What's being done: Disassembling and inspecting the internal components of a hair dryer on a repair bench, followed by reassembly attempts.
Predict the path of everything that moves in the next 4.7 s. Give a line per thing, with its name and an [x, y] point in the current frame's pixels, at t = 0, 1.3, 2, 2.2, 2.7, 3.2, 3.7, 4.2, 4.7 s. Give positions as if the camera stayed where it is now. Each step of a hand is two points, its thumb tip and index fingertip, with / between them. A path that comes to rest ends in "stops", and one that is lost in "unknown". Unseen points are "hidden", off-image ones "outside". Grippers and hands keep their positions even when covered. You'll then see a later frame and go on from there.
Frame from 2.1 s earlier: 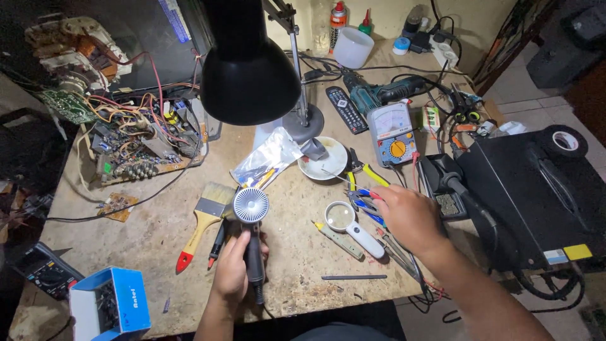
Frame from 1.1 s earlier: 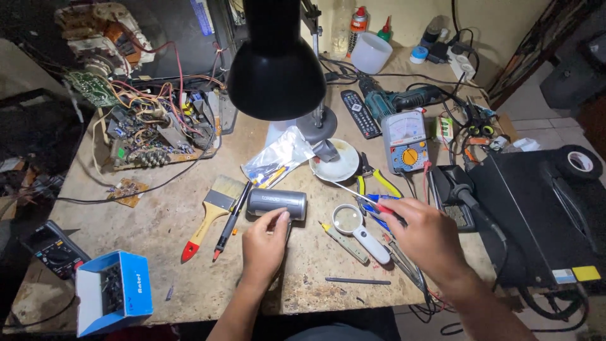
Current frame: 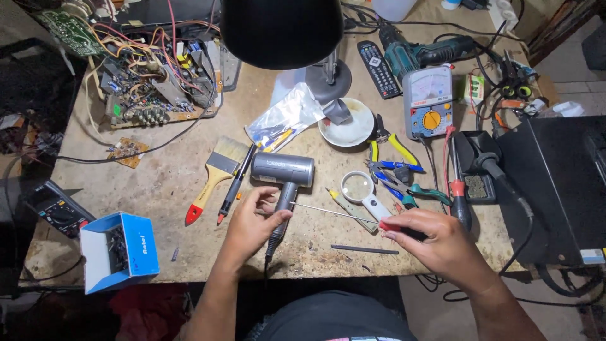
grey hair dryer: [285, 182] [260, 175] [264, 181] [267, 183] [269, 184] [266, 190] [264, 188] [263, 191] [269, 193]
long screwdriver with red and black handle: [369, 222] [364, 246] [347, 234] [345, 232] [349, 231] [349, 238] stops
left hand: [291, 212]/[278, 192] [242, 198]/[273, 189] [246, 204]/[275, 199] [250, 206]/[277, 200] [258, 206]/[282, 203] [260, 216]/[277, 232] [259, 216]/[278, 229] [257, 218]/[278, 221] [261, 220]/[275, 230]
right hand: [389, 238]/[381, 221] [387, 265]/[383, 249] [367, 249]/[362, 238] [364, 248]/[359, 236] [369, 242]/[370, 234] [367, 240]/[358, 242] [363, 252]/[367, 241] [363, 245]/[355, 237] [360, 254]/[367, 248]

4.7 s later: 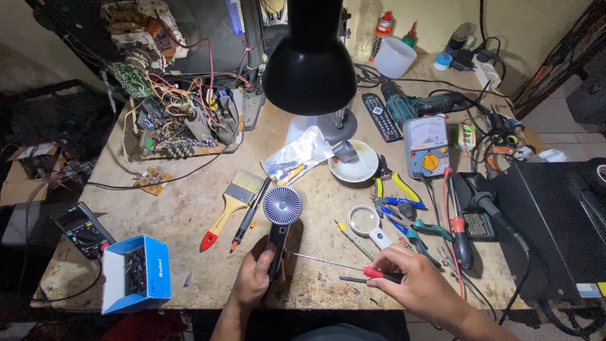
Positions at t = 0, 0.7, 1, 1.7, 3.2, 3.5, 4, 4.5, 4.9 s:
grey hair dryer: [281, 222] [282, 224] [274, 218] [275, 221] [247, 206] [256, 209] [263, 210] [258, 211] [244, 235]
long screwdriver with red and black handle: [355, 268] [355, 269] [344, 270] [339, 269] [321, 275] [322, 271] [328, 276] [356, 264] [371, 211]
left hand: [273, 247]/[284, 258] [273, 250]/[285, 262] [267, 249]/[276, 250] [266, 251]/[281, 258] [237, 223]/[261, 222] [248, 227]/[270, 225] [259, 230]/[277, 228] [244, 233]/[269, 235] [228, 258]/[258, 247]
right hand: [366, 282]/[373, 277] [364, 282]/[367, 278] [356, 279]/[351, 269] [351, 278]/[346, 272] [335, 289]/[328, 278] [344, 274]/[335, 274] [344, 289]/[336, 278] [363, 279]/[353, 267] [327, 238]/[332, 208]

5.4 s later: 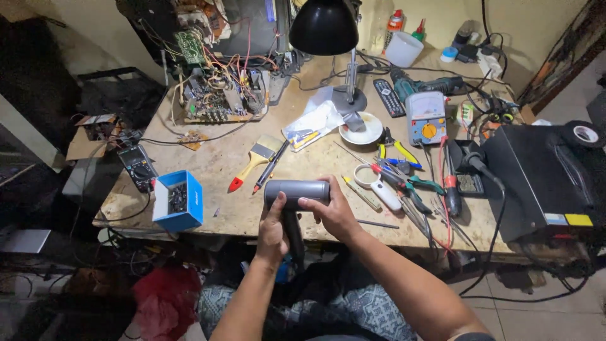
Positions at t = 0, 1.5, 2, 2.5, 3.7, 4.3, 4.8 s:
grey hair dryer: [294, 200] hidden [301, 182] [307, 186] [344, 201] [296, 177] [301, 181]
left hand: [283, 191]/[283, 192] [167, 146]/[169, 147] [305, 201]/[301, 205] [310, 202]/[310, 195] [351, 208]/[350, 216] [298, 182]/[315, 196] [311, 199]/[304, 192]
right hand: [299, 201]/[313, 186] [537, 264]/[544, 290] [419, 236]/[432, 238] [451, 190]/[455, 197] [365, 294]/[366, 237] [337, 210]/[355, 212] [380, 212]/[379, 208]

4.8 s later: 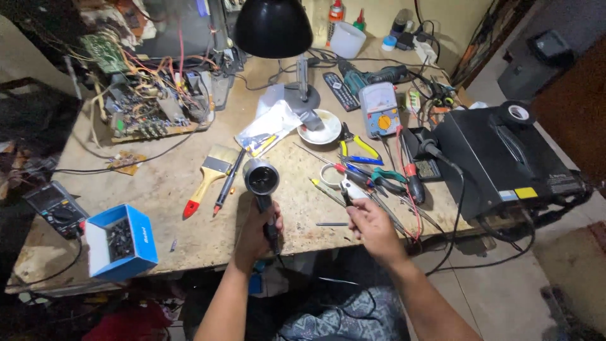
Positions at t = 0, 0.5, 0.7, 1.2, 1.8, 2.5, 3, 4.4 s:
grey hair dryer: [262, 189] [240, 184] [242, 183] [243, 181] [247, 179] [262, 189] [266, 193] [267, 192]
left hand: [276, 208]/[267, 201] [259, 209]/[261, 212] [258, 209]/[261, 210] [258, 207]/[263, 213] [265, 211]/[263, 192] [274, 211]/[273, 211] [273, 212]/[274, 206] [275, 210]/[273, 213]
right hand: [350, 210]/[348, 205] [470, 254]/[466, 256] [466, 252]/[463, 252] [459, 250]/[458, 252] [455, 244]/[449, 250] [456, 254]/[466, 253] [414, 233]/[425, 226] [256, 204]/[261, 169]

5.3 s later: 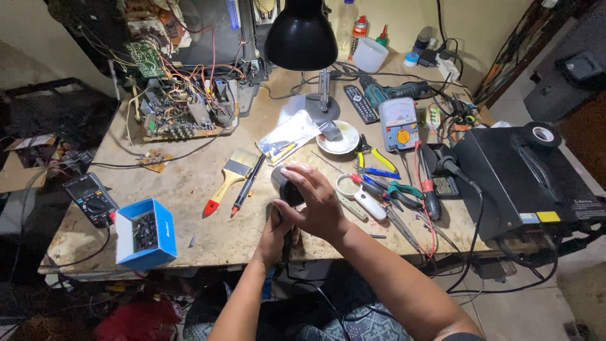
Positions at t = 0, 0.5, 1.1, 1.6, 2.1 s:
left hand: [295, 215]/[294, 209] [291, 212]/[285, 220] [292, 216]/[296, 233] [292, 211]/[291, 212] [290, 213]/[290, 208]
right hand: [274, 202]/[281, 170] [273, 202]/[279, 170] [270, 216]/[287, 169] [331, 221]/[340, 201] [277, 215]/[291, 182]

